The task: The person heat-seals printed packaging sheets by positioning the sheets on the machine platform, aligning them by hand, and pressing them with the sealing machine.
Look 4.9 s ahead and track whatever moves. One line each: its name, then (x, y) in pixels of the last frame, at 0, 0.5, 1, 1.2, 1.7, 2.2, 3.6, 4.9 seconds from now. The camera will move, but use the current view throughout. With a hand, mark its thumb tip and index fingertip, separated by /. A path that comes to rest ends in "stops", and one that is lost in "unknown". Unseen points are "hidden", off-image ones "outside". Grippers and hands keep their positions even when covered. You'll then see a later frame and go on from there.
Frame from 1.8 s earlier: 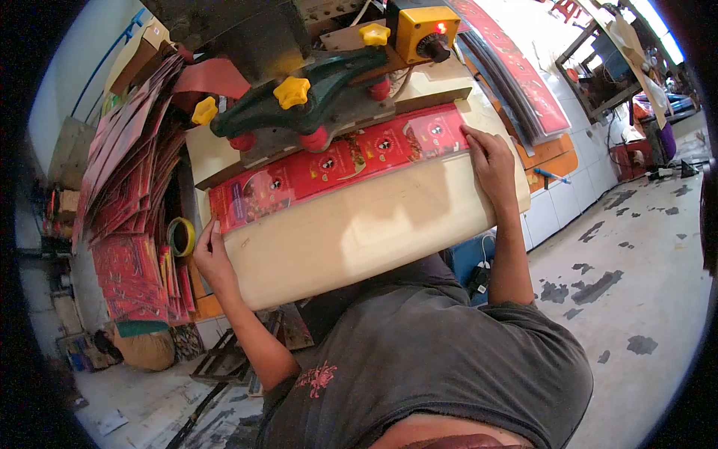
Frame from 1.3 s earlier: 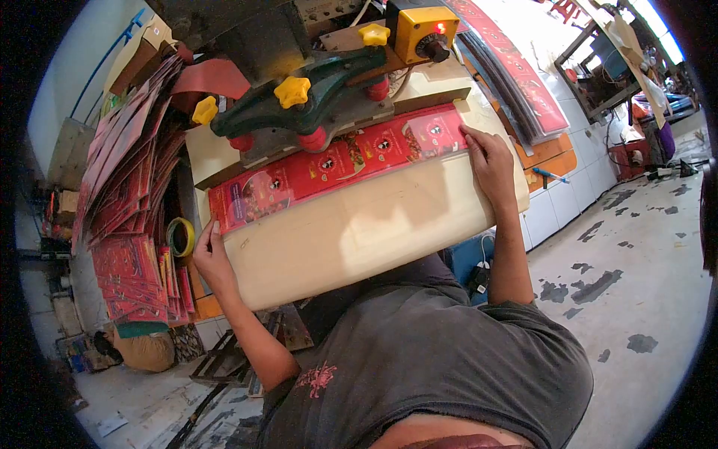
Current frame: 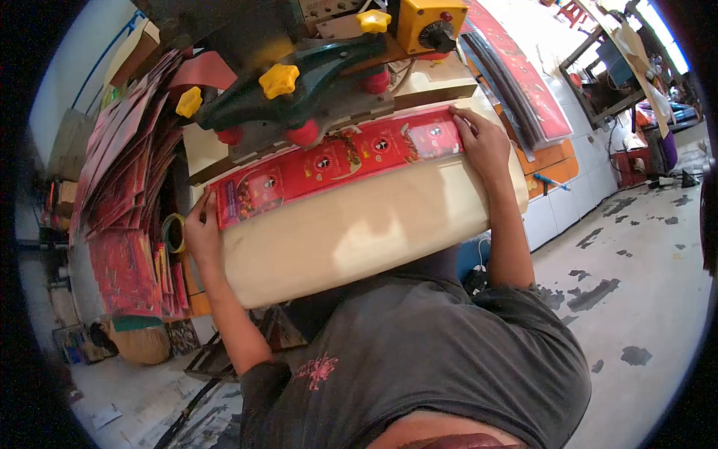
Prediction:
long red printed packaging sheet in clear plastic: (337, 161) (335, 164) (332, 168) (333, 167) (339, 233) (324, 291) (413, 244) (279, 199)
left hand: (212, 196)/(207, 190) (210, 196)/(204, 190) (206, 200)/(203, 194) (206, 205)/(202, 197) (196, 277)/(180, 268) (315, 248)/(301, 220) (120, 363)/(129, 365) (155, 343)/(154, 336)
right hand: (459, 119)/(456, 112) (459, 119)/(455, 108) (463, 120)/(460, 106) (464, 124)/(468, 103) (482, 174)/(465, 161) (383, 232)/(373, 226) (587, 175)/(578, 160) (493, 141)/(471, 125)

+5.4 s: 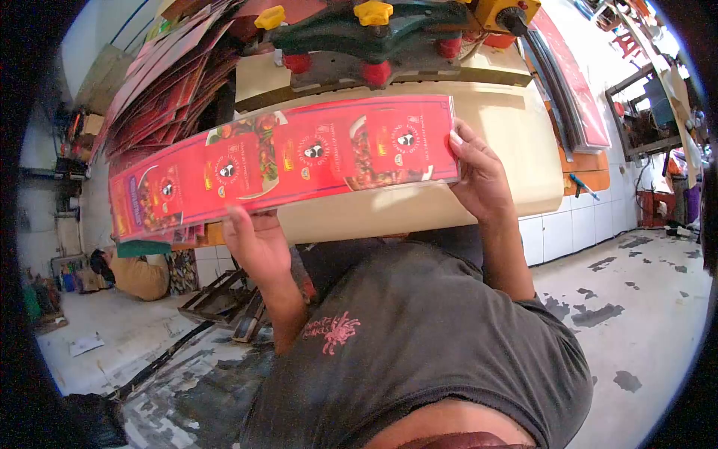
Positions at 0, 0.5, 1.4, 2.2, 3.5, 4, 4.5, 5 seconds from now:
long red printed packaging sheet in clear plastic: (280, 159) (274, 160) (214, 150) (195, 171) (349, 169) (361, 177) (397, 135) (398, 110)
left hand: (228, 216)/(233, 178) (227, 197)/(228, 178) (224, 177)/(229, 162) (176, 235)/(185, 234) (200, 209)/(180, 192) (208, 214)/(187, 215) (248, 154)/(235, 144) (256, 126)/(251, 122)
right hand: (460, 132)/(438, 116) (455, 136)/(431, 131) (456, 140)/(445, 137) (472, 157)/(456, 146) (488, 152)/(491, 150) (503, 167)/(502, 161) (522, 128)/(519, 121) (513, 109)/(510, 101)

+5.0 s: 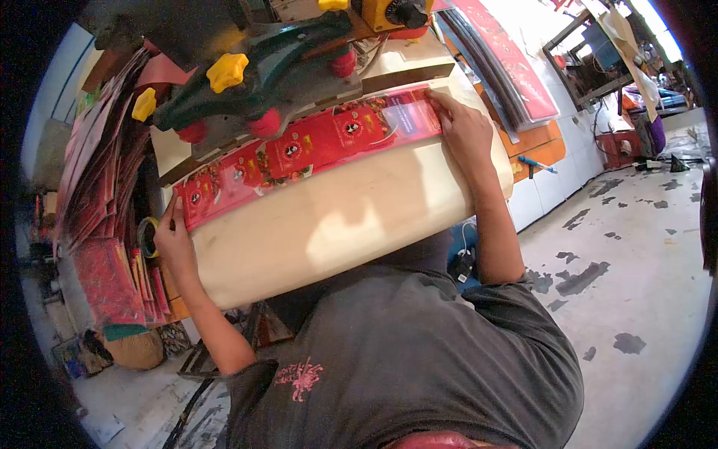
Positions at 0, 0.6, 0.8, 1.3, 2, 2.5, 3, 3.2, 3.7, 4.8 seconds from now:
long red printed packaging sheet in clear plastic: (307, 146) (303, 149) (302, 150) (289, 159) (275, 163) (301, 150) (303, 150) (300, 152) (287, 160) (297, 156)
left hand: (180, 200)/(176, 194) (178, 202)/(175, 194) (177, 204)/(174, 197) (177, 202)/(174, 197) (176, 205)/(173, 200) (176, 203)/(175, 198) (178, 203)/(175, 198) (176, 206)/(174, 203) (181, 228)/(179, 222) (182, 225)/(179, 219)
right hand: (437, 106)/(433, 97) (437, 105)/(431, 96) (437, 104)/(431, 95) (438, 102)/(434, 90) (433, 102)/(428, 90) (437, 103)/(432, 93) (437, 103)/(433, 94) (439, 104)/(434, 94) (445, 122)/(438, 112) (445, 124)/(439, 112)

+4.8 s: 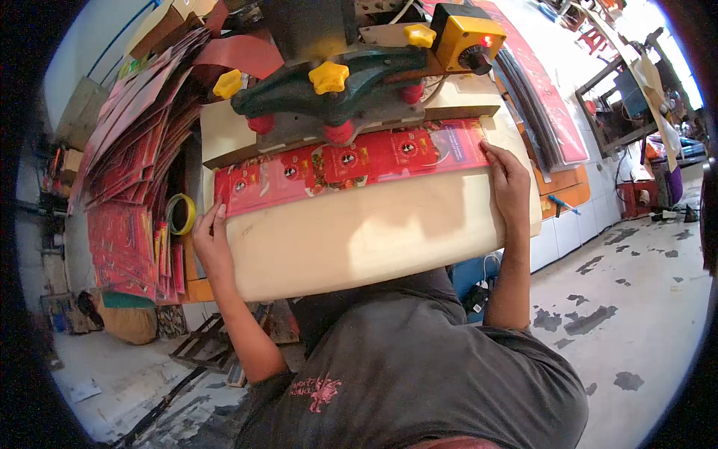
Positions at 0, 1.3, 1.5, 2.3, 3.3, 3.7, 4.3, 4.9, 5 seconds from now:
long red printed packaging sheet in clear plastic: (355, 163) (348, 166) (354, 163) (350, 164) (352, 164) (354, 199) (330, 208) (257, 282) (253, 284)
left hand: (221, 208)/(217, 201) (222, 211)/(219, 204) (222, 209)/(219, 204) (220, 198)/(218, 189) (218, 187)/(211, 177) (192, 234)/(169, 220) (194, 249)/(197, 239) (182, 278)/(187, 259) (182, 279)/(188, 258)
right hand: (491, 156)/(487, 145) (491, 156)/(487, 146) (491, 156)/(486, 144) (482, 141)/(481, 130) (486, 135)/(490, 115) (523, 158)/(536, 133) (534, 152)/(540, 134) (168, 242)/(150, 227) (159, 241)/(148, 229)

